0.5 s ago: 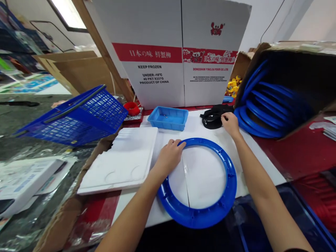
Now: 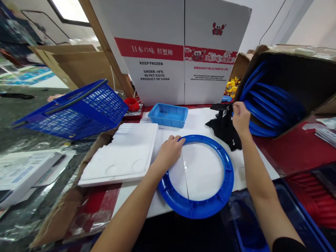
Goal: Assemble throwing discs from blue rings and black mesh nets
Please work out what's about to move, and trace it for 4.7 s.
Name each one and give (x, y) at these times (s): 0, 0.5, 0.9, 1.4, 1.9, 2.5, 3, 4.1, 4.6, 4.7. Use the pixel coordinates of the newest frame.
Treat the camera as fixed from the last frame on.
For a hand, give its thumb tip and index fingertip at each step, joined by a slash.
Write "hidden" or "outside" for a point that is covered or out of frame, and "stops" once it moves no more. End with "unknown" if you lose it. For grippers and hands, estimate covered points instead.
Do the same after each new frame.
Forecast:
black mesh net with Throw Ball logo: (226, 126) (210, 144) (191, 171) (200, 174) (189, 169) (198, 167) (199, 172) (195, 170) stops
bunch of black mesh nets: (225, 130) (225, 130) (225, 130) (210, 110) stops
left hand: (180, 145)/(185, 141) (197, 147)/(188, 124) (200, 157)/(201, 152) (196, 172)/(199, 170) (198, 151)/(194, 146) (192, 155)/(203, 147) (209, 174)/(205, 159) (206, 184)/(202, 154) (200, 157)/(198, 155) (198, 160)/(199, 155)
right hand: (236, 105)/(232, 106) (214, 116)/(210, 119) (220, 135)/(229, 139) (214, 124)/(212, 122) (198, 152)/(192, 146) (201, 124)/(199, 121) (204, 126)/(202, 124) (209, 151)/(212, 145) (202, 147)/(199, 147) (201, 148)/(198, 148)

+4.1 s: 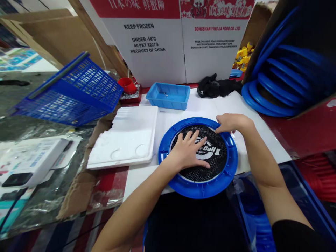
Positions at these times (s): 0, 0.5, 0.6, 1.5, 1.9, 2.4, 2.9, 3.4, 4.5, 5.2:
black mesh net with Throw Ball logo: (200, 153) (200, 155) (200, 154) (198, 157) (198, 156) (198, 153) (198, 151) (198, 150) (198, 150) (193, 151)
left hand: (211, 167)/(207, 137) (204, 141)/(203, 138) (202, 144)/(204, 138) (195, 130)/(195, 130) (195, 129)/(193, 128) (190, 126)/(195, 125) (189, 124)/(195, 124) (189, 124)/(194, 124) (190, 128)/(193, 127) (197, 169)/(201, 168)
right hand: (214, 134)/(217, 128) (206, 130)/(203, 130) (205, 131)/(202, 131) (198, 129)/(197, 132) (201, 129)/(198, 130) (200, 125)/(195, 126) (200, 123)/(194, 125) (202, 123)/(195, 125) (204, 124)/(195, 125) (201, 164)/(196, 153)

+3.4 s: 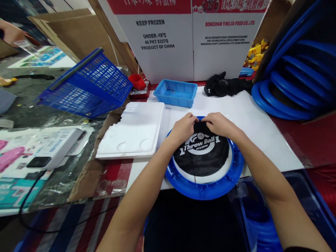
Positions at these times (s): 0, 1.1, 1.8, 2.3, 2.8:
black mesh net with Throw Ball logo: (201, 149) (201, 149) (195, 151) (200, 155) (199, 159)
left hand: (193, 122)/(199, 122) (194, 126)/(198, 125) (198, 168)/(202, 167) (201, 177)/(206, 175) (200, 188)/(206, 188)
right hand: (207, 122)/(199, 124) (209, 123)/(200, 123) (202, 163)/(198, 151) (211, 173)/(203, 173) (212, 189)/(208, 192)

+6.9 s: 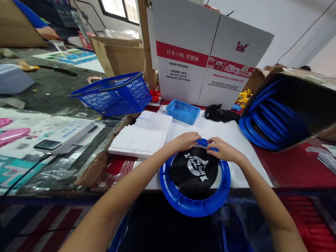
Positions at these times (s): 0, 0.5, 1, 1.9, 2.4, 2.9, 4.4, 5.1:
left hand: (196, 143)/(198, 142) (195, 149)/(196, 142) (192, 140)/(193, 141) (191, 139)/(192, 141) (190, 139)/(191, 141) (190, 140)/(191, 142) (199, 150)/(198, 149) (201, 153)/(198, 152)
right hand: (208, 152)/(207, 153) (199, 147)/(198, 148) (199, 144)/(195, 145) (200, 142)/(193, 143) (201, 143)/(193, 142) (201, 143)/(193, 142) (208, 151)/(205, 152) (200, 151)/(202, 150)

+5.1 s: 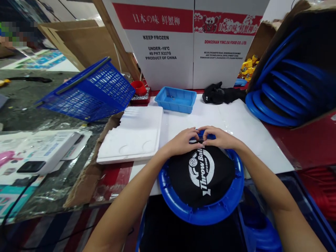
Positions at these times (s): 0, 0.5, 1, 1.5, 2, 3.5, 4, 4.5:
blue plastic ring: (201, 177) (202, 179) (202, 178) (202, 177) (202, 177) (208, 174) (209, 178) (209, 178)
black mesh net with Throw Ball logo: (200, 173) (201, 173) (202, 171) (201, 170) (202, 170) (207, 168) stops
left hand: (203, 145)/(200, 144) (201, 140)/(200, 143) (200, 135)/(200, 136) (197, 133)/(198, 135) (197, 133)/(198, 135) (197, 144)/(193, 143) (196, 141)/(196, 140) (195, 139)/(195, 140)
right hand: (202, 144)/(204, 142) (202, 144)/(201, 142) (200, 136)/(201, 138) (200, 133)/(201, 135) (200, 133)/(201, 135) (208, 142)/(206, 141) (211, 137)/(211, 137) (210, 134)/(212, 137)

